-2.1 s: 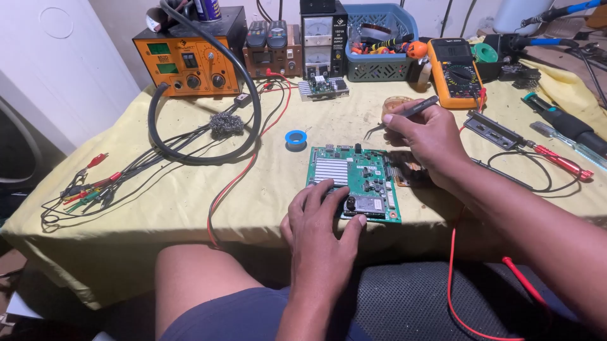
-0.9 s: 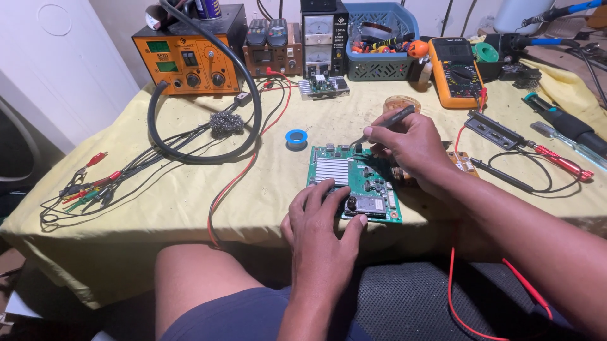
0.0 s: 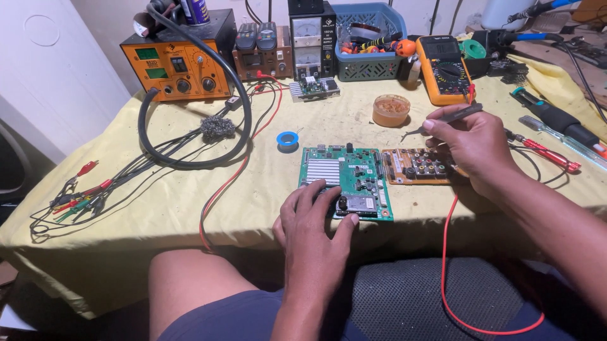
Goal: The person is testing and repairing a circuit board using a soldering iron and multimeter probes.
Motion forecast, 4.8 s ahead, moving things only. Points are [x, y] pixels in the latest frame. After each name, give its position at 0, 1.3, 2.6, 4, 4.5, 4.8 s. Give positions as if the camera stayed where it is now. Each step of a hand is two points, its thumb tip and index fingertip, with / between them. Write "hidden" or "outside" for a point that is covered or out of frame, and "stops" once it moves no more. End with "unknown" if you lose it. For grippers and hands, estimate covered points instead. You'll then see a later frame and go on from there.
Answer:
metal tweezers: [446, 118] [432, 129] [443, 104] [420, 169] stops
right hand: [424, 123]/[429, 121] [412, 135]/[414, 134] [424, 105]/[421, 98] [406, 172]/[401, 164] stops

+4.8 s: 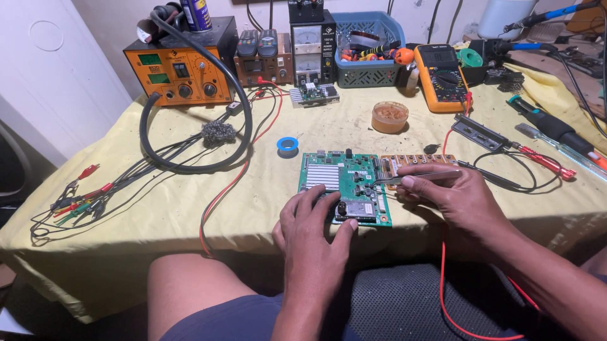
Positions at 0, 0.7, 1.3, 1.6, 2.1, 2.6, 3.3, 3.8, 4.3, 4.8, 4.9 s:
metal tweezers: [417, 178] [412, 177] [411, 177] [411, 176] [415, 174] [413, 175] [411, 174] [415, 172] [467, 142] [468, 148] [469, 148]
right hand: [405, 180]/[399, 173] [398, 181]/[393, 173] [399, 180]/[392, 173] [398, 180]/[392, 171] [403, 177]/[397, 168] [400, 180]/[394, 170] [399, 178]/[394, 170] [402, 177]/[396, 165] [466, 136]/[452, 138] [469, 148]/[468, 142] [473, 146]/[467, 145]

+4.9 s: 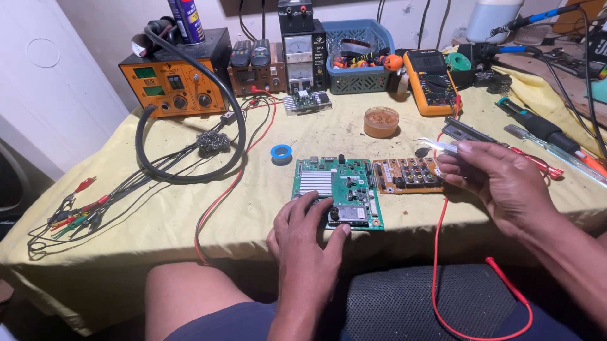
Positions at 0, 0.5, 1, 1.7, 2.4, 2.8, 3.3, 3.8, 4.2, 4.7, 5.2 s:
metal tweezers: [457, 151] [422, 176] [405, 199] [404, 203] [404, 201] [403, 200] [402, 200] [402, 200] [405, 199] [411, 197] [416, 194]
right hand: [460, 149]/[455, 148] [420, 182]/[410, 171] [401, 202]/[393, 198] [399, 208]/[392, 199] [400, 206]/[392, 202] [399, 203]/[391, 198] [397, 204]/[390, 199] [397, 206]/[390, 199] [400, 203]/[392, 197] [408, 202]/[401, 199] [412, 197]/[405, 196]

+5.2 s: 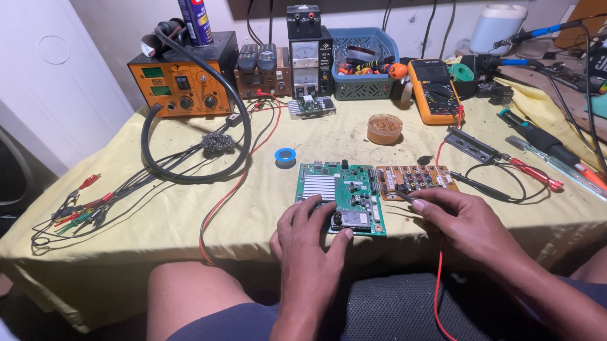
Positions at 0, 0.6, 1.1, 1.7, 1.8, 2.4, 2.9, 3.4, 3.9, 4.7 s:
metal tweezers: [417, 202] [423, 205] [434, 205] [436, 206] [435, 206] [428, 204] [427, 202] [500, 156] [521, 148] [498, 155]
left hand: [348, 233]/[337, 207] [348, 233]/[335, 209] [348, 233]/[335, 208] [347, 234]/[336, 208] [347, 234]/[336, 208] [347, 234]/[335, 208] [347, 235]/[335, 208] [341, 198]/[321, 178] [347, 195]/[304, 174] [342, 191]/[299, 165]
right hand: [413, 204]/[407, 203] [416, 207]/[410, 203] [420, 210]/[411, 202] [421, 212]/[411, 202] [421, 212]/[411, 202] [421, 212]/[411, 201] [422, 213]/[413, 201] [492, 162]/[493, 159] [526, 151]/[529, 151] [507, 146]/[510, 136]

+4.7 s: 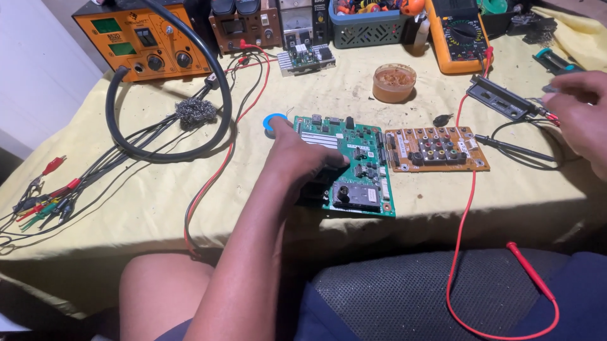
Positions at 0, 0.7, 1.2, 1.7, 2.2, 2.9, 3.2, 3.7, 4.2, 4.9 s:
green circuit board: [343, 163] [338, 141] [342, 128] [354, 126] [348, 134] [335, 141] stops
orange circuit board with RCA jacks: [435, 150] [438, 138] [451, 138] [444, 165] [410, 196] [384, 218] stops
black plastic port bracket: [500, 99] [500, 99] [500, 99] [500, 99] [500, 99] [500, 99] [500, 99] [497, 96] [508, 83] [419, 110]
left hand: [345, 160]/[294, 131] [334, 141]/[297, 108] [330, 123]/[309, 84] [344, 124]/[331, 81] [337, 126]/[348, 91] [374, 132]/[371, 117] [387, 152]/[377, 134] [380, 151]/[373, 135] [381, 152]/[372, 133] [375, 136]/[375, 133]
right hand: [546, 93]/[551, 80] [459, 114]/[442, 111] [465, 110]/[458, 116] [466, 137]/[454, 146] [431, 181]/[423, 191] [393, 211]/[410, 228] [388, 213]/[417, 237] [498, 99]/[501, 98] [523, 85]/[524, 77] [431, 121]/[426, 110]

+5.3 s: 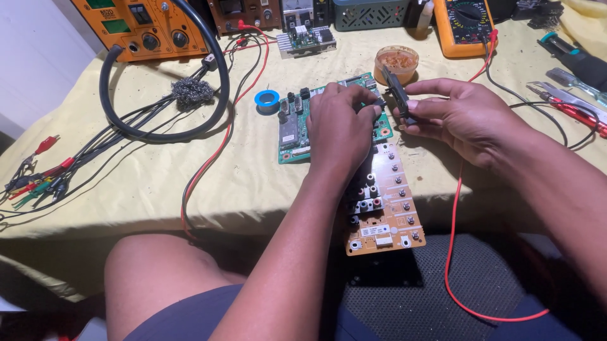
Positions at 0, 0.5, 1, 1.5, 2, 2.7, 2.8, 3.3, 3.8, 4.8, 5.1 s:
black plastic port bracket: [397, 94] [391, 94] [391, 87] [390, 90] [387, 91] [387, 92] [386, 92] [388, 91] [386, 87] stops
right hand: [408, 105]/[404, 92] [400, 104]/[397, 90] [396, 98]/[396, 80] [400, 101]/[396, 86] [395, 100]/[393, 85] [394, 101]/[393, 89] [395, 101]/[394, 90] [391, 100]/[393, 84] [388, 98]/[391, 81] stops

